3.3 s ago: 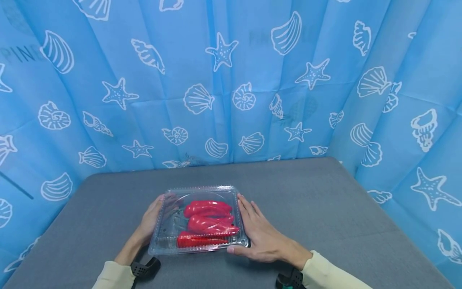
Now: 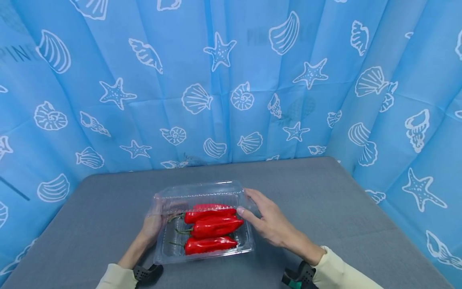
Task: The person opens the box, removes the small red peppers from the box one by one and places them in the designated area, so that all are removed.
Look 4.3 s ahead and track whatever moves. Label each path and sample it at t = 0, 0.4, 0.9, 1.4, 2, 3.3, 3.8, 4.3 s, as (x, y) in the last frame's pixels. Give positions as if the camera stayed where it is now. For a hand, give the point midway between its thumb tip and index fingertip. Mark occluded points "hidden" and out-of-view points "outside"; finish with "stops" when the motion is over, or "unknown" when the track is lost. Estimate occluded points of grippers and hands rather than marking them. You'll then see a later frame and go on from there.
left hand: (174, 196) (176, 195) (178, 197) (179, 197) (180, 198) (181, 199) stops
right hand: (243, 199) (244, 190) (242, 177) (241, 173) (242, 175) (242, 180) (244, 181) (244, 183)

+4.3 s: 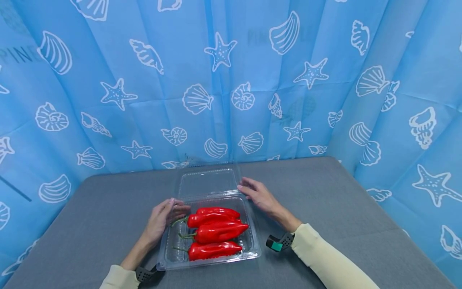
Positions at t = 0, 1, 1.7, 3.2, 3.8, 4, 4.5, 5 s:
small red pepper: (219, 232) (219, 232) (219, 232) (216, 236) (215, 236) (216, 234) (217, 230) (222, 222)
right hand: (245, 183) (242, 186) (227, 209) (216, 241) (214, 241) (215, 238) (216, 233) (219, 223)

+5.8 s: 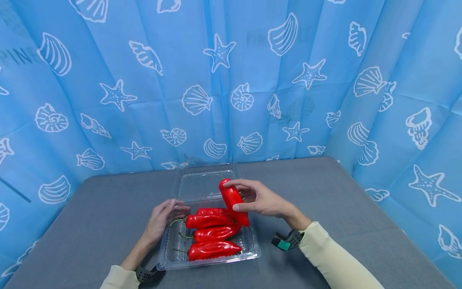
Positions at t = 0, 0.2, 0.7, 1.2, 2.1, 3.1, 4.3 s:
small red pepper: (234, 201) (237, 198) (247, 190) (254, 189) stops
right hand: (234, 197) (237, 192) (248, 183) (255, 181) (258, 186) (259, 186) (257, 179)

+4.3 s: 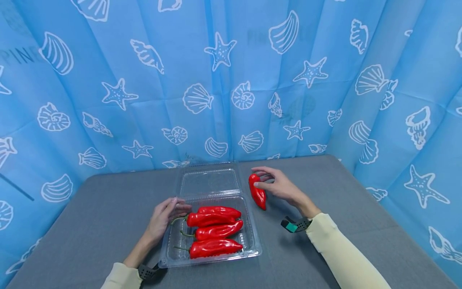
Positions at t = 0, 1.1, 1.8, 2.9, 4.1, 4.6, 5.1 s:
small red pepper: (209, 219) (209, 219) (209, 219) (210, 221) (211, 219) (213, 215) (217, 212)
right hand: (258, 178) (237, 193) (223, 207) (214, 229) (216, 228) (216, 221) (218, 216)

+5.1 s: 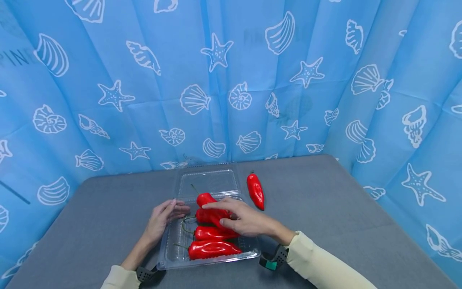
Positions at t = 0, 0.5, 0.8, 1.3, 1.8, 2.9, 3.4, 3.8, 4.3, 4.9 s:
small red pepper: (215, 213) (218, 209) (220, 206) (229, 197) (245, 184) (266, 176) (272, 182) (271, 186) stops
right hand: (216, 216) (218, 211) (221, 207) (230, 196) (245, 183) (267, 174) (274, 179) (272, 183) stops

